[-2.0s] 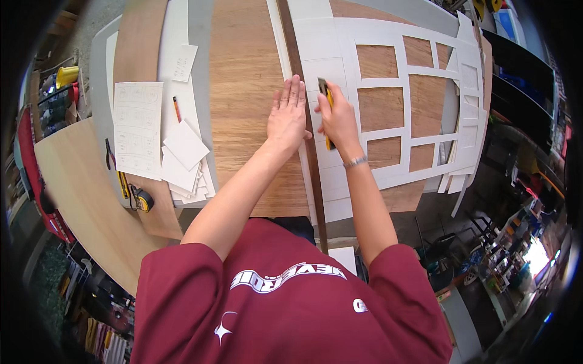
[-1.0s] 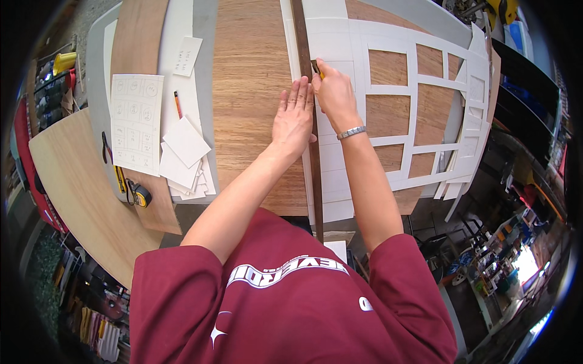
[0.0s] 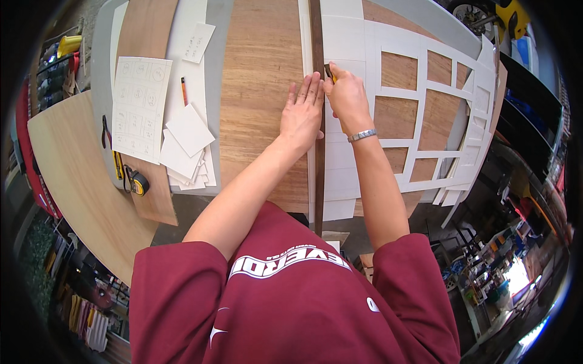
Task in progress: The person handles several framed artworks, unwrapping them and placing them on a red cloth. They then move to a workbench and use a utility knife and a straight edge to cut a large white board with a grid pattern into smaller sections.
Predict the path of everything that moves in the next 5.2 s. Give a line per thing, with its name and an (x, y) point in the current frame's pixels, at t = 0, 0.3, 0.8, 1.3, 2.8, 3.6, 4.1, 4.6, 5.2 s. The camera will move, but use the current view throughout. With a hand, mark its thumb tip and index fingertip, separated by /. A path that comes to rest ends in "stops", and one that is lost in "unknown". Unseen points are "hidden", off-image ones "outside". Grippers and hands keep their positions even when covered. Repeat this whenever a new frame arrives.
yellow and black utility knife: (332, 78) (333, 87) (333, 102) (332, 108) (330, 122) (329, 145) (335, 156) (331, 157) (329, 156)
right hand: (330, 79)/(332, 65) (331, 85)/(333, 70) (330, 102)/(332, 85) (329, 109)/(332, 91) (328, 124)/(330, 106) (325, 145)/(330, 129) (331, 153)/(336, 136) (326, 155)/(330, 139) (325, 158)/(330, 141)

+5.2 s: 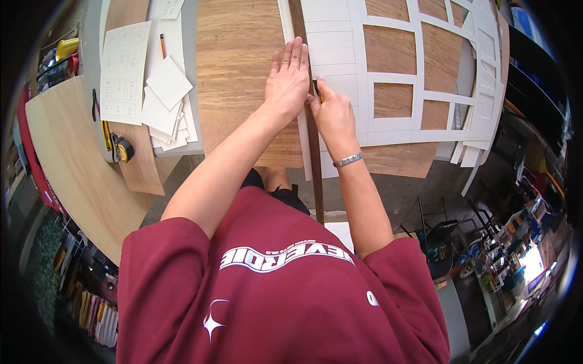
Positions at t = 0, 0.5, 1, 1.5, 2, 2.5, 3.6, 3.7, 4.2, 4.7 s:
yellow and black utility knife: (321, 96) (321, 118) (322, 126) (348, 179) (328, 212) (334, 281) (415, 267) (438, 261) (451, 238) (376, 207)
long dark brown straight edge: (303, 53) (302, 51) (301, 49) (300, 47) (296, 39) (459, 152) (538, 196) (554, 194) hidden (387, 35)
large white board with rectangular cutouts: (425, 53) (425, 53) (425, 53) (425, 53) (425, 53) (427, 58) hidden hidden outside (208, 33)
right hand: (316, 98)/(320, 80) (320, 119)/(321, 99) (321, 129)/(323, 108) (341, 172)/(348, 173) (320, 206)/(329, 207) (333, 263)/(333, 274) (420, 251)/(417, 257) (442, 247)/(439, 252) (447, 223)/(447, 231) (362, 193)/(367, 197)

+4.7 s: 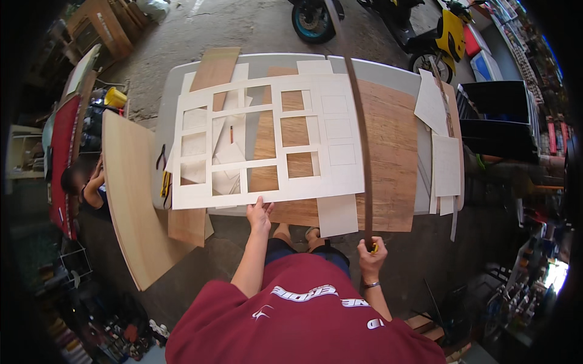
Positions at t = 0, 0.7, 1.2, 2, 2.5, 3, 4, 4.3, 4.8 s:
yellow and black utility knife: (374, 248) (355, 238) (355, 234) (331, 242) (339, 243) stops
long dark brown straight edge: (363, 136) (331, 120) (324, 117) (323, 137) (321, 138) stops
black and yellow tape measure: (178, 202) (174, 204) (156, 215) (158, 184) stops
left hand: (260, 196)/(258, 195) (192, 207)/(172, 201) (166, 210)/(151, 218) (258, 156)/(249, 138) (326, 141)/(318, 106) stops
right hand: (363, 240)/(367, 243) (344, 232)/(348, 236) (341, 230)/(345, 230) (326, 236)/(332, 236) (327, 236)/(336, 228) (327, 232)/(335, 223) stops

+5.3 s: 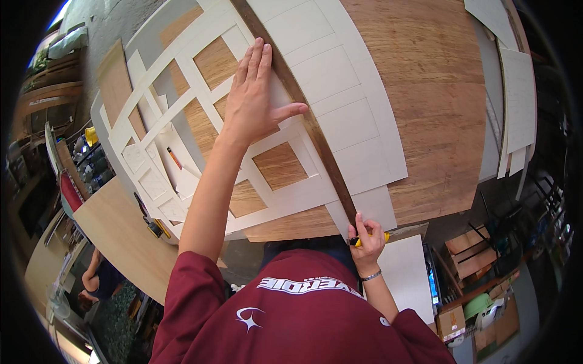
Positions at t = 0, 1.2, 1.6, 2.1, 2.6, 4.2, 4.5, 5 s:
yellow and black utility knife: (366, 240) (358, 120) (297, 43) (298, 43) (286, 30) (305, 67) (304, 66) (319, 77)
long dark brown straight edge: (300, 100) (302, 94) (300, 86) (301, 86) (302, 86) hidden (304, 86) (303, 88)
left hand: (307, 109)/(266, 45) (312, 117)/(281, 57) (314, 118)/(283, 57) unknown
right hand: (351, 227)/(358, 213) (352, 129)/(352, 107) (279, 31)/(283, 20) (281, 32)/(281, 17) (284, 31)/(283, 24) (303, 69)/(300, 53) (303, 68)/(299, 50) (310, 74)/(311, 56)

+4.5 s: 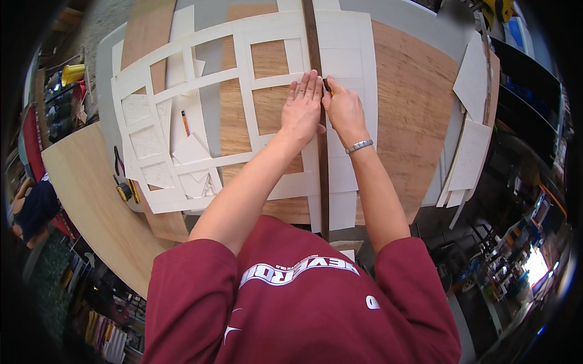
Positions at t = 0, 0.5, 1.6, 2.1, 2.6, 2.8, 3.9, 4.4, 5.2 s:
yellow and black utility knife: (329, 90) (336, 102) (327, 98) (329, 115) (331, 131) (331, 132) (333, 145) (330, 140) (330, 165)
long dark brown straight edge: (321, 104) (320, 105) (321, 106) (321, 105) (320, 105) (320, 106) (318, 113) stops
left hand: (319, 129)/(318, 78) (318, 130)/(319, 89) (318, 139)/(320, 92) unknown
right hand: (329, 92)/(330, 77) (332, 98)/(336, 85) (328, 102)/(330, 88) (330, 119)/(331, 102) (328, 133)/(332, 116) (329, 134)/(333, 117) (329, 144)/(332, 127) (329, 144)/(332, 127) (330, 168)/(332, 150)

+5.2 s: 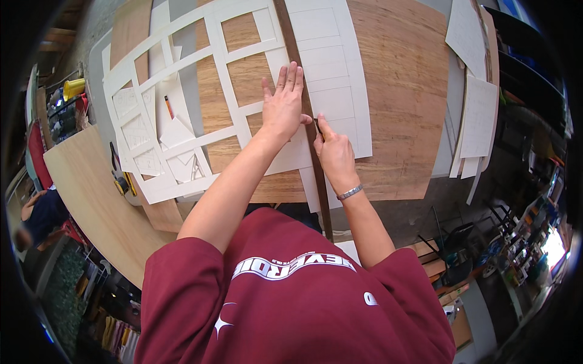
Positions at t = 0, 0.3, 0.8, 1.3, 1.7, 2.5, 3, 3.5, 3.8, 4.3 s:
yellow and black utility knife: (321, 133) (321, 137) (326, 138) (338, 225) (382, 227) (396, 88) (389, 61) (421, 165) (416, 206) (434, 202)
long dark brown straight edge: (301, 82) (301, 81) (300, 80) (298, 64) (356, 71) (406, 65) (413, 62) (413, 62) (414, 161) (434, 160)
large white board with rectangular cutouts: (213, 91) (213, 91) (213, 91) (213, 91) (212, 90) (205, 92) (188, 103) (277, 24) (312, 25) (313, 19)
left hand: (307, 122)/(299, 68) (306, 123)/(298, 68) (305, 122)/(299, 68) (296, 158)/(288, 150) (262, 150)/(267, 154) (265, 151)/(271, 152) (260, 180)/(252, 175) (245, 150)/(244, 143) (230, 101)/(228, 92) (226, 101)/(217, 85)
right hand: (321, 137)/(321, 117) (321, 142)/(322, 121) (324, 138)/(330, 122) (325, 212)/(334, 211) (375, 222)/(380, 222) (385, 83)/(385, 89) (372, 49)/(370, 44) (419, 147)/(419, 142) (408, 189)/(419, 190) (430, 198)/(435, 198)

